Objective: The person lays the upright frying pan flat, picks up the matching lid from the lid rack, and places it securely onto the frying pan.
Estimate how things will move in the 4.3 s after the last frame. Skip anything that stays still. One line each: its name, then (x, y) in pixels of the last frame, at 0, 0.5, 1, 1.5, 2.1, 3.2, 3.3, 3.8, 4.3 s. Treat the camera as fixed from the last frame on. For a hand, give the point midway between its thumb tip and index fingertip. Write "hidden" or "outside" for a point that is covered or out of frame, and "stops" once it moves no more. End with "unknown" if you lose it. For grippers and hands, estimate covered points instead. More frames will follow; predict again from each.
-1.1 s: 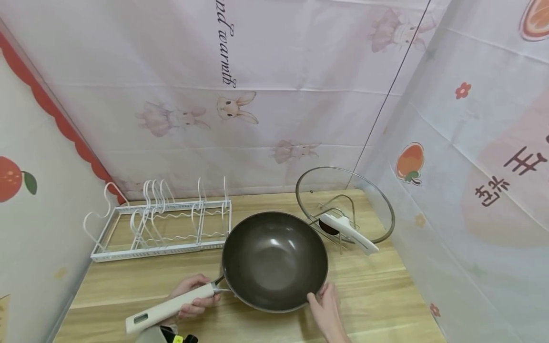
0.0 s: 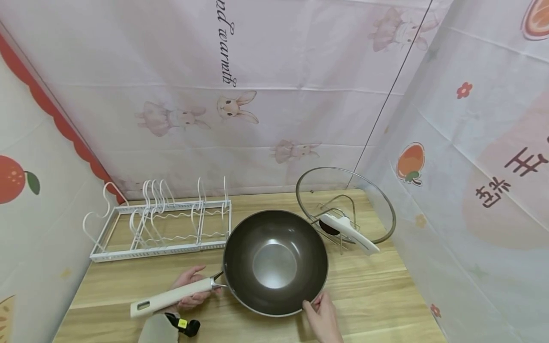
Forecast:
left hand: (209, 278) (205, 277) (206, 286) (211, 303) (211, 273) (280, 230) (285, 228) (306, 221) (313, 220)
right hand: (305, 302) (310, 299) (317, 291) (321, 281) (342, 257) (353, 232) stops

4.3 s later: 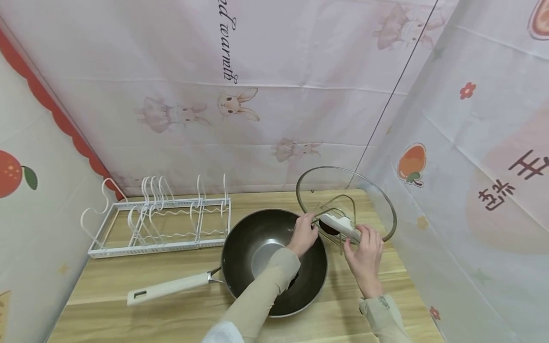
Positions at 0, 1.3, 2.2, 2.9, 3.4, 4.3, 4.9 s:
glass lid with cream handle: (347, 207) (346, 207) (346, 207) (346, 207) (348, 204) (355, 192) (364, 186)
right hand: (349, 232) (345, 232) (344, 232) (343, 231) (344, 229) (350, 221) (354, 216)

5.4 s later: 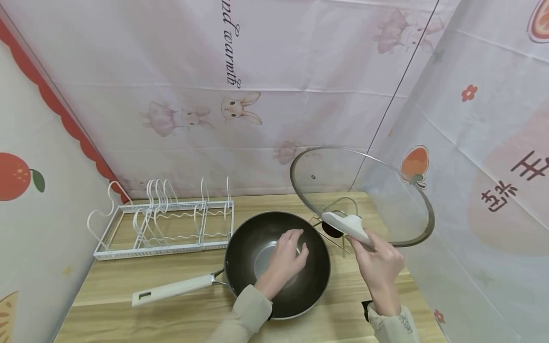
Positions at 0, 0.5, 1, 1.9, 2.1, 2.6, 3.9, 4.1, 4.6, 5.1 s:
glass lid with cream handle: (362, 197) (354, 207) (337, 216) (320, 227) (315, 230) (306, 235) (287, 246) (285, 247) (283, 251) (280, 257)
left hand: (300, 236) (277, 249) (248, 259) (200, 270) (197, 273) (193, 281) stops
right hand: (352, 232) (345, 243) (331, 254) (317, 270) (314, 274) (308, 279) (298, 270) (298, 268) (295, 265) (292, 264)

